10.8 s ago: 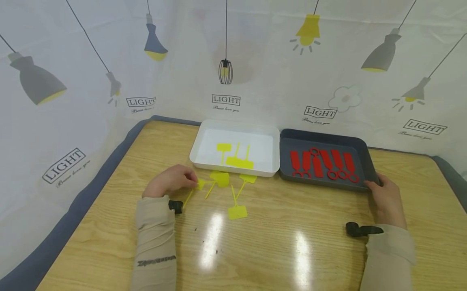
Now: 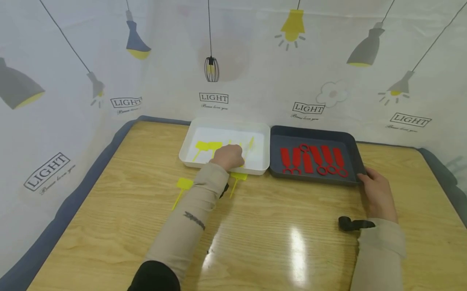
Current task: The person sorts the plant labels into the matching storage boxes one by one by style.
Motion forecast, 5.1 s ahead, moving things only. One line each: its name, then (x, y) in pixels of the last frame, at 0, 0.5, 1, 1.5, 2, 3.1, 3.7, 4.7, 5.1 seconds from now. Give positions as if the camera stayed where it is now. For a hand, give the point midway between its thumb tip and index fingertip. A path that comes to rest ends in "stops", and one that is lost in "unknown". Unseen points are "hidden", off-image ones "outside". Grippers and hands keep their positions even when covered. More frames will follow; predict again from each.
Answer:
yellow T-shaped plant label: (184, 187) (184, 187) (184, 187) (184, 187) hidden (186, 183) (186, 185) (182, 191) (187, 199)
left hand: (237, 160) (240, 162) (237, 158) (233, 162) (218, 167) (194, 177) (189, 181) (188, 189) (192, 188)

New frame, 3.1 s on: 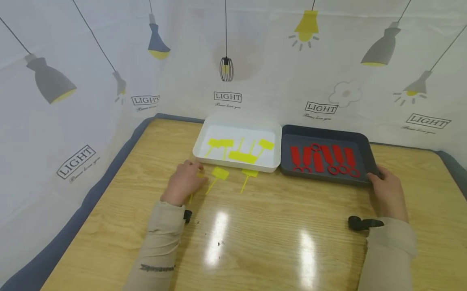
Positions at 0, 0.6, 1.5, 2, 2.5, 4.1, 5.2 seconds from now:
yellow T-shaped plant label: (200, 177) (200, 179) (196, 185) (200, 191) hidden (203, 193) (203, 193)
yellow T-shaped plant label: (219, 175) (219, 175) (219, 175) (219, 175) (222, 176) (227, 173) (228, 141)
left hand: (207, 173) (202, 176) (201, 183) (205, 183) (210, 185) (213, 180) (218, 154)

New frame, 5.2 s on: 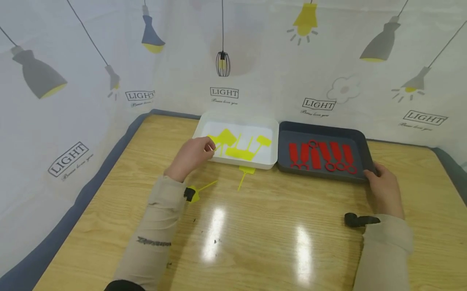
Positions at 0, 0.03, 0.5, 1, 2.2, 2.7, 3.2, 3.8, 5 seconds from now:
yellow T-shaped plant label: (225, 138) (225, 138) (227, 132) (227, 131) (239, 142) stops
left hand: (215, 151) (215, 151) (216, 144) (217, 141) (227, 141) (228, 140) (230, 140) (242, 147) (239, 177)

